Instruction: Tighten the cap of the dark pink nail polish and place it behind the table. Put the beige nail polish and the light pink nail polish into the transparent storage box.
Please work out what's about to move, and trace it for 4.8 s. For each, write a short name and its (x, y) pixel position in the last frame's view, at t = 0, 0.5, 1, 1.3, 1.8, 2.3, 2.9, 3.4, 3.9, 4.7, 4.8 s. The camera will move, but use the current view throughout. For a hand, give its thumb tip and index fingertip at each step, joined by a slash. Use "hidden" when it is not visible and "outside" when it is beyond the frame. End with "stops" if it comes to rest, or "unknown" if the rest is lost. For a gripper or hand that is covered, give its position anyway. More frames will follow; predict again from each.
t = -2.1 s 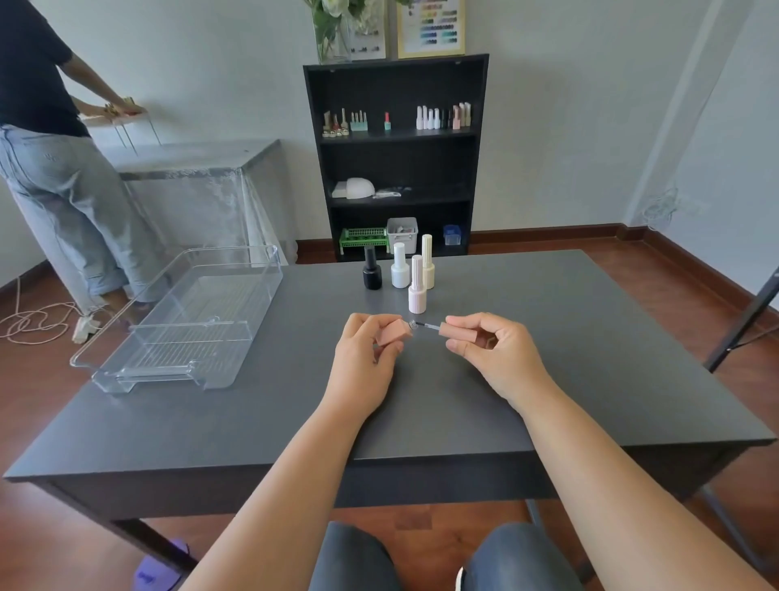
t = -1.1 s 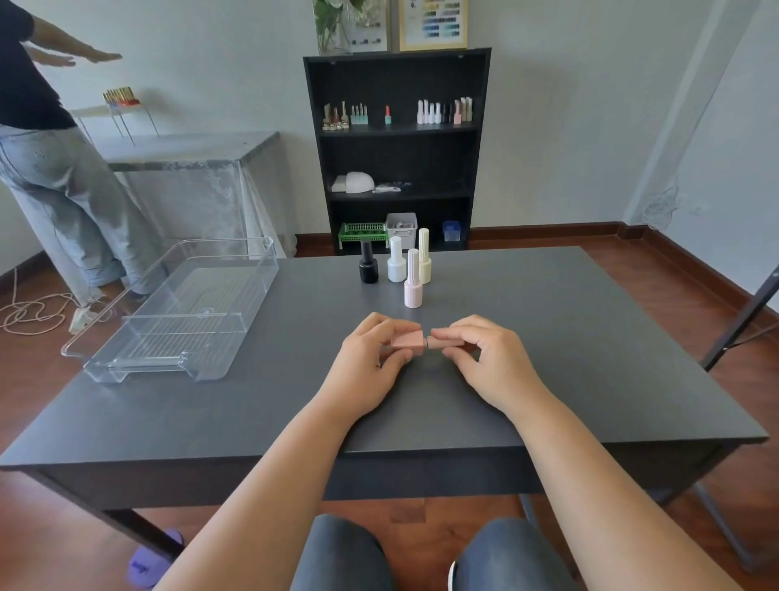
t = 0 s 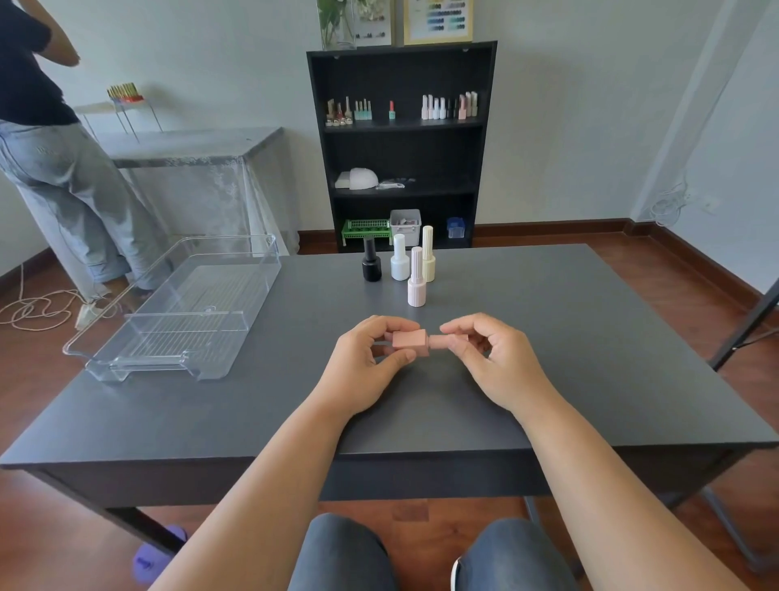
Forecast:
dark pink square nail polish bottle: (410, 342) (410, 342) (410, 345) (409, 344) (394, 315) (391, 308) stops
dark pink nail polish brush cap: (447, 341) (443, 334) (444, 337) (442, 334) (395, 290) (390, 281) stops
light pink nail polish bottle: (416, 285) (416, 285) (416, 285) (416, 285) (416, 285) (416, 285) (416, 285) (285, 215) (169, 250) (186, 249) (185, 249)
beige nail polish bottle: (428, 260) (428, 260) (428, 260) (428, 260) (428, 260) (428, 260) (428, 258) (354, 193) (208, 239) (203, 249) (203, 250)
left hand: (411, 352)/(418, 328) (409, 352)/(414, 330) (410, 355)/(416, 334) (412, 356)/(414, 335) (396, 322)/(389, 305) (372, 237)/(360, 221) (428, 247)/(421, 245) (286, 179)/(282, 168) (155, 223)/(167, 221) (185, 234)/(187, 221) (183, 234)/(186, 220)
right hand: (449, 338)/(441, 333) (449, 336)/(441, 324) (445, 337)/(440, 327) (444, 329)/(440, 328) (439, 273)/(427, 265) (446, 233)/(444, 221) (422, 237)/(421, 230) (353, 159)/(353, 156) (204, 222)/(207, 216) (192, 226)/(193, 193) (191, 226)/(195, 195)

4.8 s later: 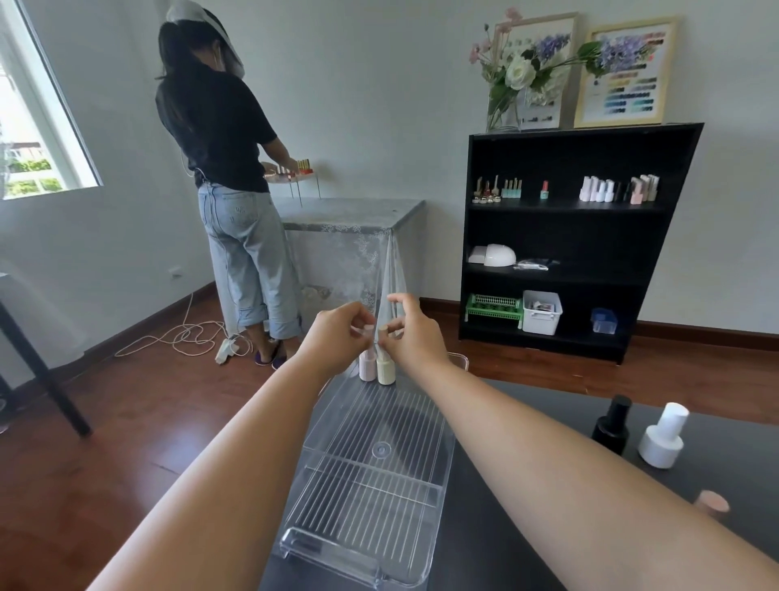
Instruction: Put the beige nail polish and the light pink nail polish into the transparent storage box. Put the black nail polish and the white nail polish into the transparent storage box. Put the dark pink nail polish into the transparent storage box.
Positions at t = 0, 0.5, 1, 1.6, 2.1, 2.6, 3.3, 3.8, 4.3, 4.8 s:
dark pink square nail polish bottle: (685, 547) (685, 547) (685, 547) (685, 547) (685, 547) (685, 547) (685, 547) (685, 547) (674, 543) (444, 374)
dark pink nail polish brush cap: (711, 504) (711, 504) (711, 504) (711, 504) (711, 504) (711, 504) (711, 504) (711, 504) (694, 512) (455, 345)
black nail polish bottle: (612, 428) (612, 428) (612, 428) (580, 400) (412, 359) (402, 371) stops
white nail polish bottle: (662, 440) (662, 440) (662, 440) (637, 405) (456, 352) (430, 375) (419, 370) stops
left hand: (365, 340)/(374, 326) (396, 306)/(406, 292) (613, 410)/(621, 386) (582, 384)/(594, 366) (402, 348)/(411, 333) (396, 355)/(405, 340) (396, 345)/(407, 325) (462, 482)/(448, 425) (452, 484)/(440, 443) (400, 476)/(394, 449)
right hand: (377, 333)/(386, 297) (449, 332)/(440, 326) (667, 403)/(667, 395) (644, 383)/(643, 379) (461, 330)/(462, 327) (424, 352)/(427, 352) (429, 344)/(427, 329) (661, 473)/(652, 444) (704, 515)/(680, 490) (459, 347)/(451, 329)

